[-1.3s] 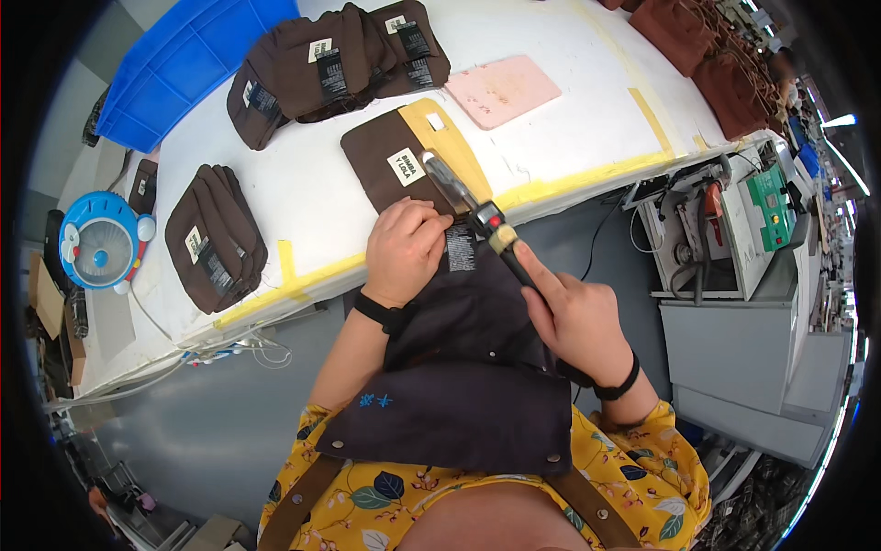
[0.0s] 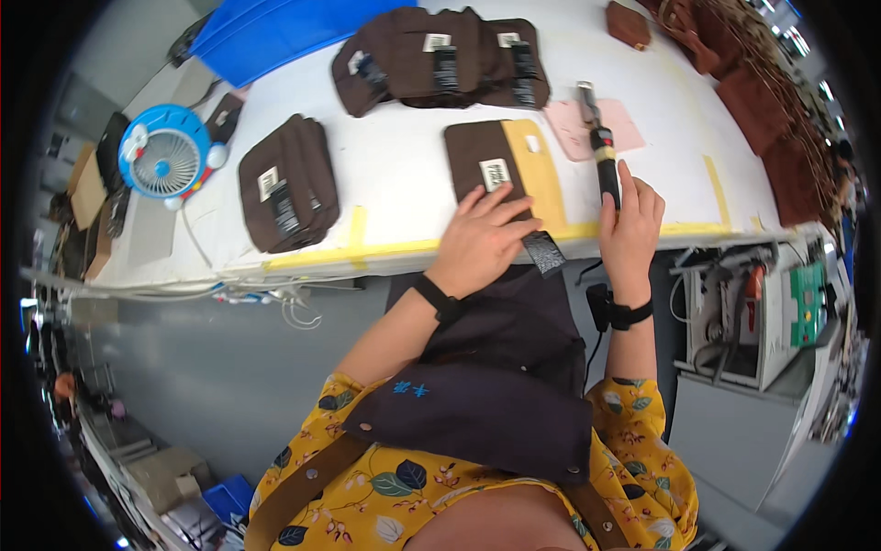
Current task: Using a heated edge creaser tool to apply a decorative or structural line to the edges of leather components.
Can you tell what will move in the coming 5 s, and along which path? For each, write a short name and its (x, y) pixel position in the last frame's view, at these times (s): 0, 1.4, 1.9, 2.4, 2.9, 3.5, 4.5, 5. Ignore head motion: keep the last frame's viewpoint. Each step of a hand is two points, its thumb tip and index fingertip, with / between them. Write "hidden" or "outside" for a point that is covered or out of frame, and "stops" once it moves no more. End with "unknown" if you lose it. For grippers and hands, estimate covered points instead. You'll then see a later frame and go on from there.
yellow card template: (531, 172) (512, 168) (503, 168) (504, 166) (505, 164) (549, 149) (540, 167) (533, 171)
brown fabric pocket with white label: (480, 168) (272, 193) (273, 185) stops
brown fabric pocket with white label: (432, 56) (432, 56) (432, 56) (435, 46) (436, 45) (444, 57) (460, 172) (458, 171)
left hand: (508, 239)/(536, 223) (255, 181)/(237, 166) (411, 95)/(416, 64) (435, 79)/(430, 44) (445, 73)/(440, 40) (459, 101)/(446, 76) (470, 214)/(448, 171) (475, 214)/(445, 171)
right hand: (609, 194)/(624, 161) (543, 177)/(541, 178) (532, 178)/(537, 180) (529, 181)/(537, 179) (526, 180)/(535, 179) (565, 169)/(556, 169) (555, 176)/(567, 156) (550, 177)/(560, 155)

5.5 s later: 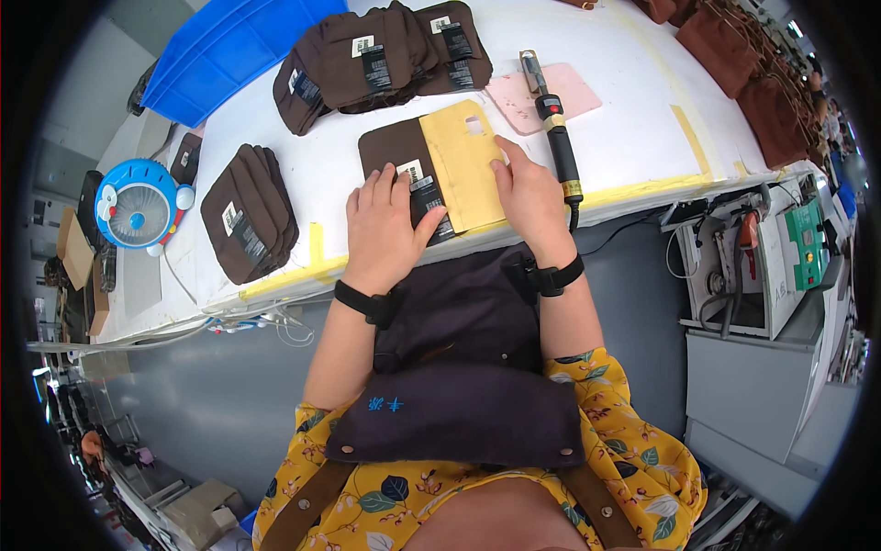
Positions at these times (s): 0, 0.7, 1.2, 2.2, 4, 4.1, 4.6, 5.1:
heated edge creaser tool with black handle: (549, 107) (549, 107) (546, 107) (493, 170) (482, 157) (480, 166) (482, 153) (482, 148)
yellow card template: (461, 164) (442, 161) (476, 136) stops
brown fabric pocket with white label: (399, 172) (395, 173) (421, 162) (427, 159) stops
left hand: (438, 212)/(401, 175) (441, 207)/(397, 162) (466, 197)/(424, 150) (466, 218)/(477, 209) (468, 220)/(472, 215) (466, 220)/(470, 215) (466, 220)/(471, 213) (477, 216)/(478, 208)
right hand: (496, 164)/(500, 141) (456, 170)/(467, 144) (540, 141)/(561, 113) (518, 240)/(524, 191) (511, 233)/(516, 184) (509, 236)/(516, 187) (509, 208)/(524, 190) (502, 192)/(526, 191)

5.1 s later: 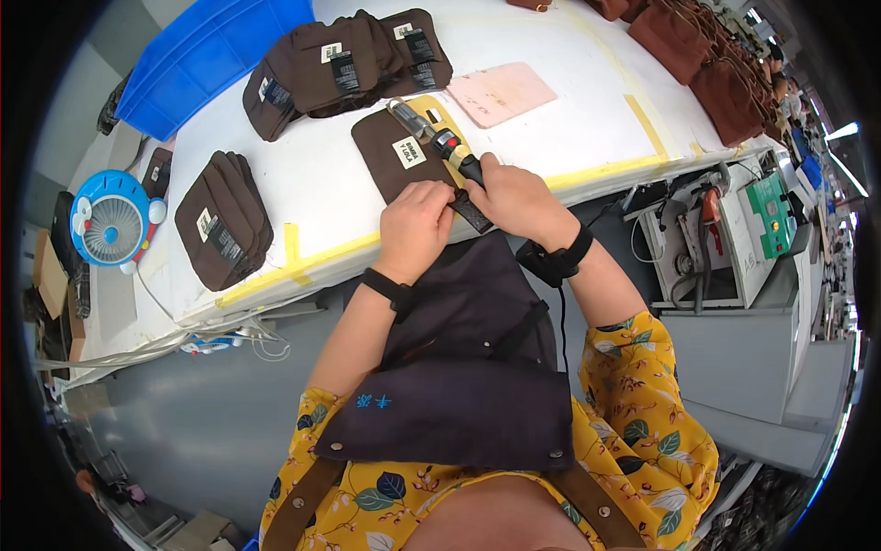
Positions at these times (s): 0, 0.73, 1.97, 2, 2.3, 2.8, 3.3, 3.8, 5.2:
heated edge creaser tool with black handle: (446, 143) (460, 152) (449, 159) (445, 153) (445, 163) (489, 196) (500, 213) (463, 159) (501, 225)
right hand: (468, 183)/(491, 181) (478, 195)/(502, 194) (466, 202)/(489, 201) (460, 193)/(482, 192) (461, 203)/(484, 199) (508, 241)/(533, 239) (518, 256)/(544, 252) (484, 198)/(509, 197) (519, 269)/(545, 268)

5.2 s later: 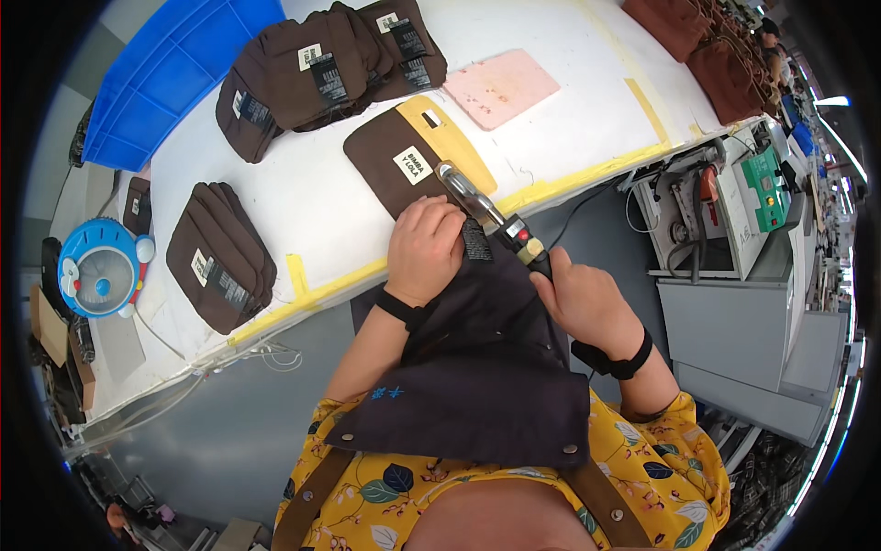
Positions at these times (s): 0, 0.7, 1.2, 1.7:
heated edge creaser tool with black handle: (513, 233) (461, 162) (517, 239) (445, 147)
right hand: (535, 278)/(559, 273) (484, 202)/(507, 200) (535, 283)/(558, 277) (470, 188)/(493, 188)

